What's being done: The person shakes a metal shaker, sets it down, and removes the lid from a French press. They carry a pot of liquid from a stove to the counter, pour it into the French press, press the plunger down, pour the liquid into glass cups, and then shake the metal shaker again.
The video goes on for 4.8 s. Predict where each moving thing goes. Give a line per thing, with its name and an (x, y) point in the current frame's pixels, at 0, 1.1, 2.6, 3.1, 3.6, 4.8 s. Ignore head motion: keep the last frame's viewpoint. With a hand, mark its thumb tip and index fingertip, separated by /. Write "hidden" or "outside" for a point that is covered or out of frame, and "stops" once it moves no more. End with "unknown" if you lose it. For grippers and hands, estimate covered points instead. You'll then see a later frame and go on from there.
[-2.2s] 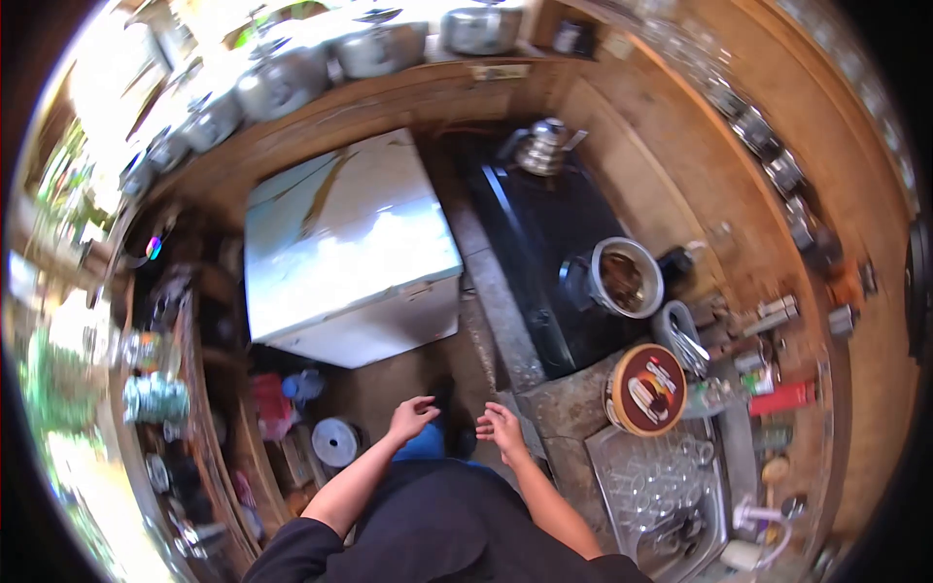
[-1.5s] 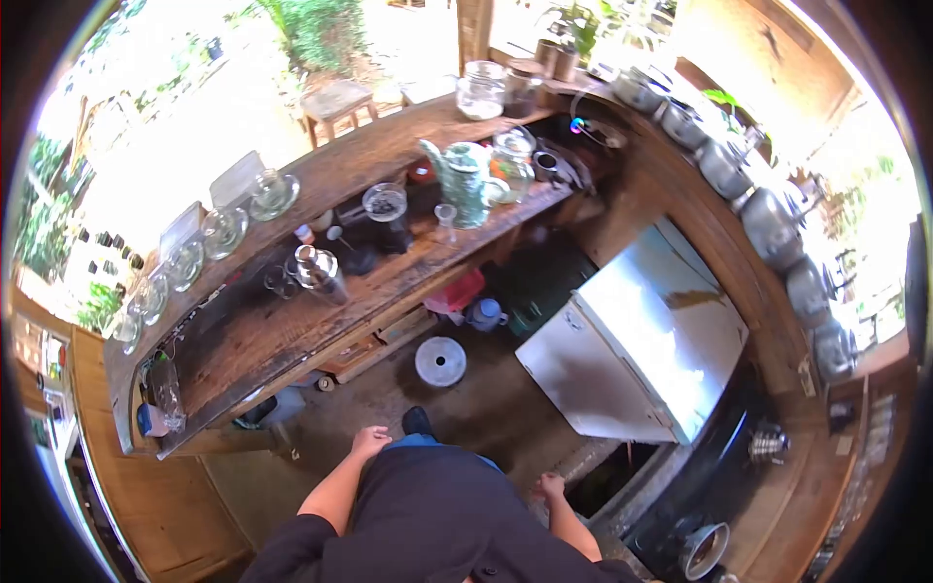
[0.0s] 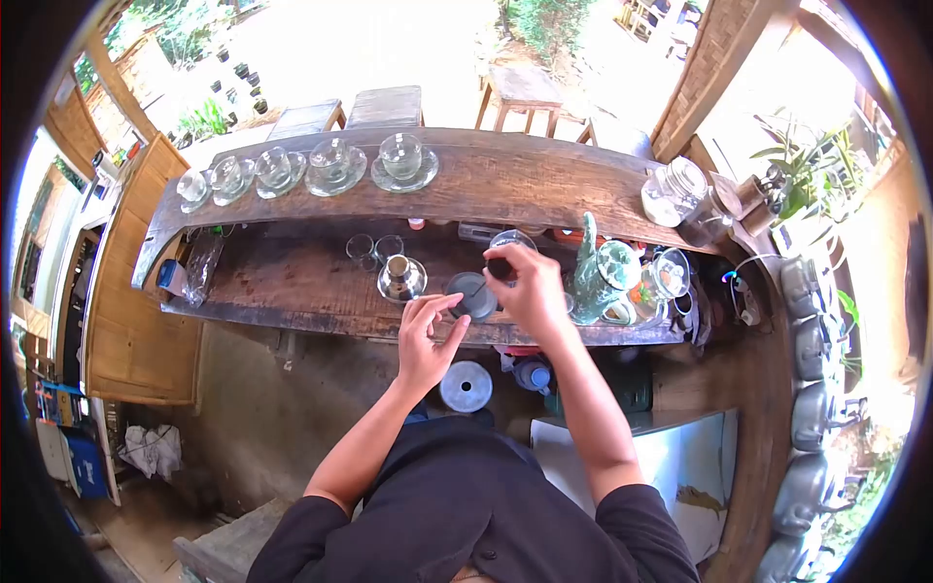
black French press lid with plunger: (472, 291) (516, 251) stops
left hand: (464, 320)/(459, 297) (499, 288)/(485, 278) (499, 259)/(499, 243) stops
right hand: (490, 276)/(493, 254) (530, 219)/(536, 206) (522, 225)/(531, 207) (518, 228)/(527, 213) (517, 232)/(527, 221) (515, 241)/(520, 230)

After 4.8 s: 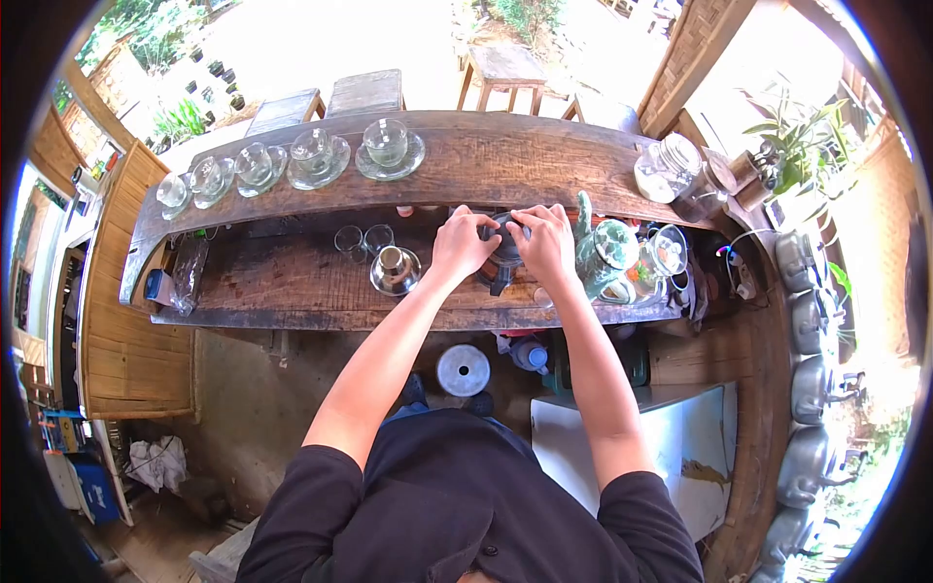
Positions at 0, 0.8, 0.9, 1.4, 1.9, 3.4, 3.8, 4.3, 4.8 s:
glass French press with black frame: (504, 262) (504, 262) (504, 262) (504, 262) (504, 262) (511, 265) (511, 278) (475, 234) (408, 156)
black French press lid with plunger: (506, 235) (505, 233) (506, 234) (505, 234) (509, 233) (511, 246) (515, 253) (477, 193) (402, 114)
left hand: (497, 241)/(491, 226) (498, 241)/(493, 225) (497, 241)/(493, 226) (498, 240)/(493, 224) (497, 240)/(493, 226) (513, 307)/(513, 291) (499, 285)/(493, 264) (433, 220)/(442, 199) (363, 118)/(372, 120)
right hand: (511, 225)/(515, 214) (510, 229)/(516, 217) (511, 228)/(515, 217) (510, 229)/(515, 220) (515, 229)/(523, 216) (532, 278)/(521, 293) (544, 275)/(545, 295) (525, 215)/(527, 236) (450, 128)/(442, 147)

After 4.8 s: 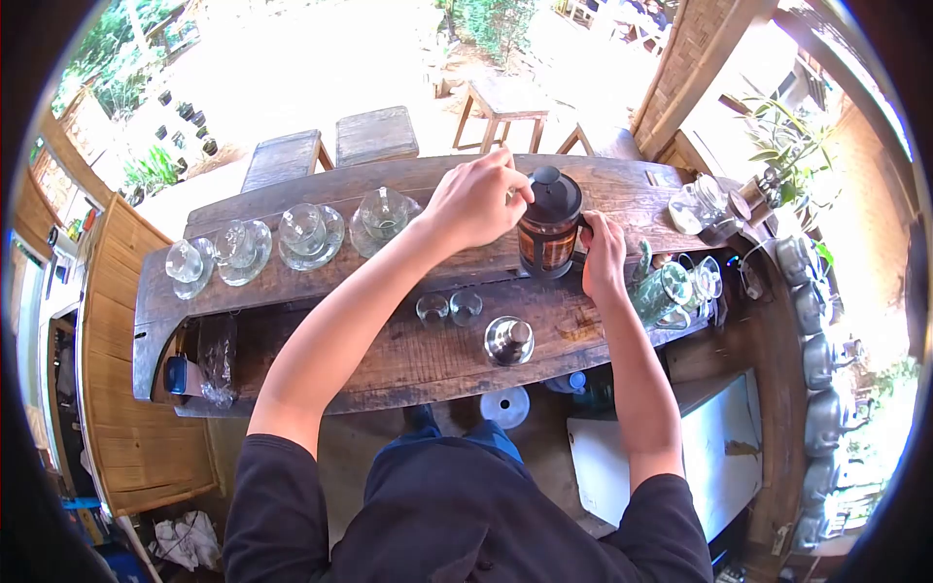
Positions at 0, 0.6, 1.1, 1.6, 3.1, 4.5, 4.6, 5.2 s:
glass French press with black frame: (548, 236) (528, 214) (533, 210) (535, 211) (545, 202) (540, 203) (537, 204) (530, 203)
black French press lid with plunger: (550, 195) (514, 172) (516, 169) (517, 170) (520, 162) (513, 165) (515, 164) (519, 154)
left hand: (518, 200)/(525, 201) (483, 180)/(492, 177) (483, 172)/(492, 177) (481, 169)/(494, 177) (482, 170)/(496, 170) (477, 177)/(494, 170) (478, 177)/(496, 169) (472, 169)/(496, 153)
right hand: (590, 209)/(586, 229) (556, 184)/(553, 203) (558, 180)/(555, 198) (558, 179)/(554, 196) (561, 162)/(558, 178) (553, 163)/(552, 181) (553, 165)/(549, 181) (564, 165)/(554, 179)

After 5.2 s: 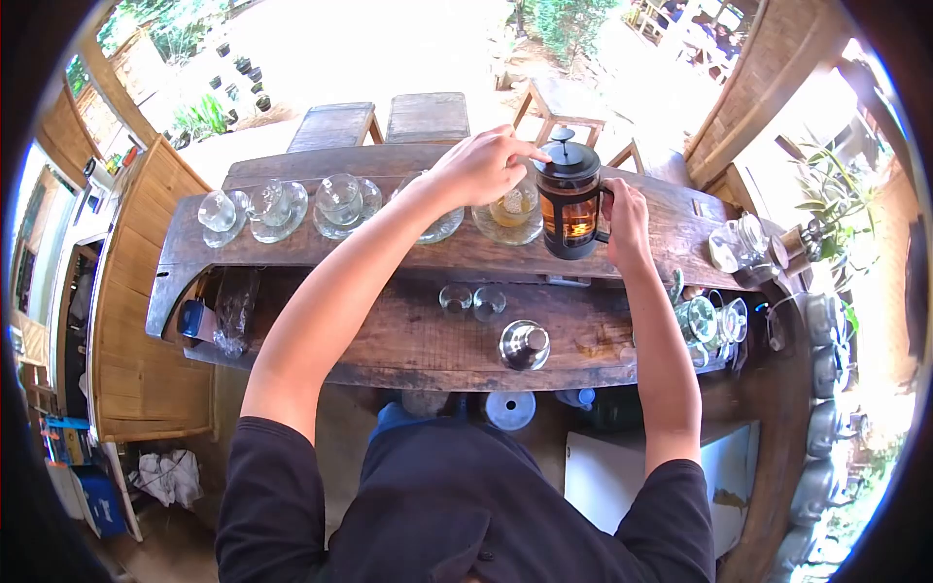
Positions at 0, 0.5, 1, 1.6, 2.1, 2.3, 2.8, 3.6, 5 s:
glass French press with black frame: (570, 211) (494, 224) (444, 228) (452, 222) (460, 219) (465, 220) (463, 224) (465, 211) (458, 208)
black French press lid with plunger: (567, 160) (483, 163) (428, 173) (432, 168) (439, 165) (441, 166) (438, 172) (436, 158) (434, 156)
left hand: (517, 167)/(544, 155) (424, 167)/(458, 161) (376, 177)/(406, 171) (375, 179)/(410, 169) (383, 177)/(417, 165) (384, 177)/(416, 167) (380, 182)/(413, 174) (380, 172)/(412, 162) (379, 174)/(411, 159)
right hand: (611, 179)/(599, 191) (539, 185)/(534, 211) (469, 186)/(468, 212) (473, 179)/(478, 204) (480, 174)/(488, 198) (484, 175)/(492, 200) (479, 179)/(488, 200) (473, 166)/(487, 184) (469, 160)/(483, 180)

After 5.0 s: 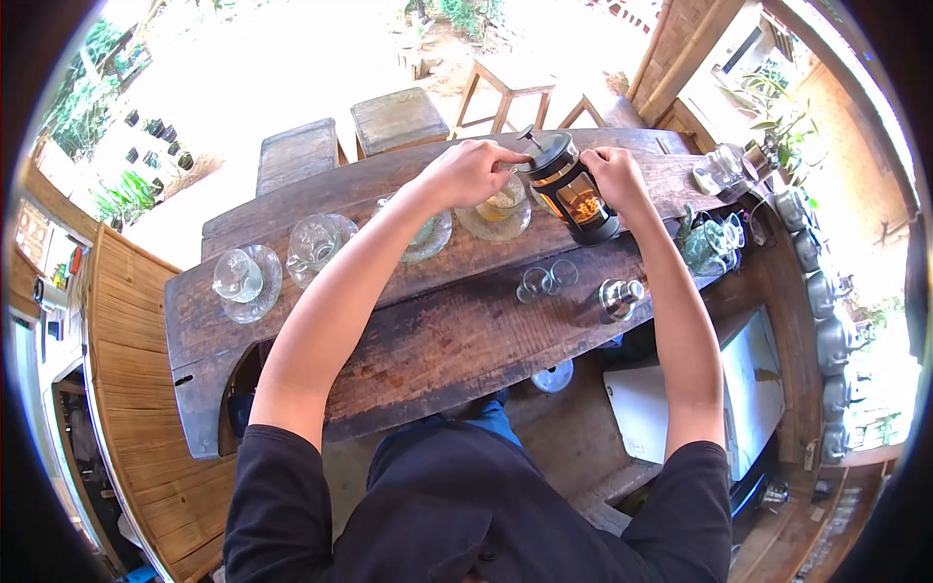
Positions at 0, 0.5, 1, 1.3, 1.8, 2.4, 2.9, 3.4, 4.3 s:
glass French press with black frame: (574, 197) (573, 197) (561, 199) (545, 194) (499, 214) (482, 214) (483, 209) (483, 207) (484, 200)
black French press lid with plunger: (548, 153) (547, 153) (550, 146) (527, 140) (461, 168) (437, 173) (435, 173) (434, 170) (433, 164)
left hand: (502, 178)/(527, 158) (498, 179)/(525, 161) (499, 172)/(528, 151) (472, 160)/(504, 143) (412, 193)/(437, 180) (395, 201)/(412, 191) (393, 200)/(411, 188) (389, 199)/(417, 180) (387, 198)/(414, 177)
right hand: (583, 153)/(586, 169) (581, 153)/(587, 170) (591, 157)/(592, 180) (573, 149)/(573, 171) (501, 169)/(508, 183) (474, 165)/(487, 180) (476, 158)/(485, 169) (471, 154)/(486, 168) (471, 149)/(485, 158)

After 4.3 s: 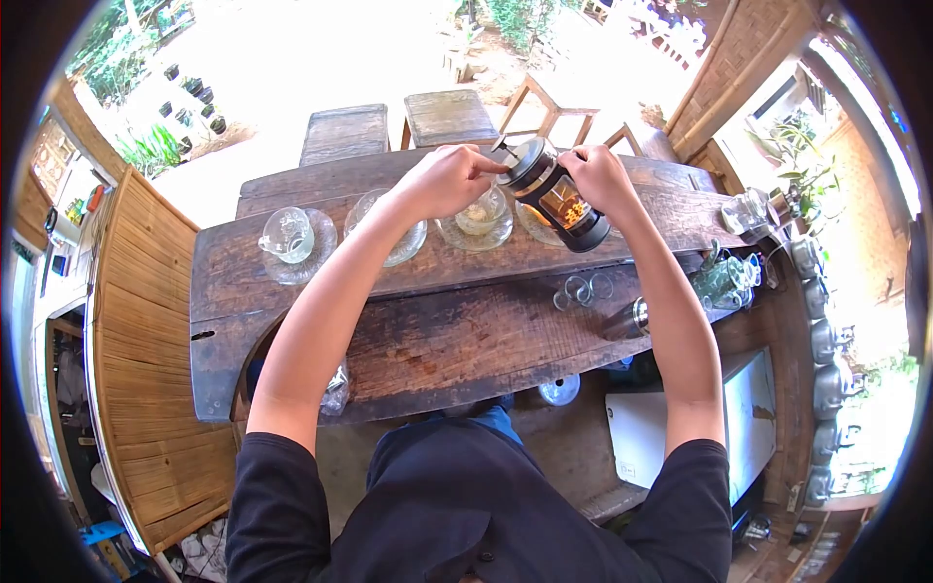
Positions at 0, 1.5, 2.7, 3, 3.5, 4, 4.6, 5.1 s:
glass French press with black frame: (561, 203) (567, 197) (569, 196) (567, 196) (566, 197) (547, 199) (460, 219) (444, 213)
black French press lid with plunger: (525, 160) (525, 160) (524, 163) (524, 164) (523, 160) (523, 143) (412, 173) (391, 179)
left hand: (481, 182)/(506, 168) (487, 187)/(507, 168) (492, 195)/(502, 178) (495, 194)/(504, 178) (493, 187)/(501, 168) (471, 172)/(504, 143) (366, 208)/(393, 185) (352, 214)/(374, 192)
right hand: (561, 154)/(566, 165) (560, 149)/(569, 167) (556, 149)/(568, 167) (553, 148)/(563, 161) (552, 146)/(564, 157) (566, 150)/(564, 168) (453, 160)/(467, 178) (421, 160)/(451, 181)

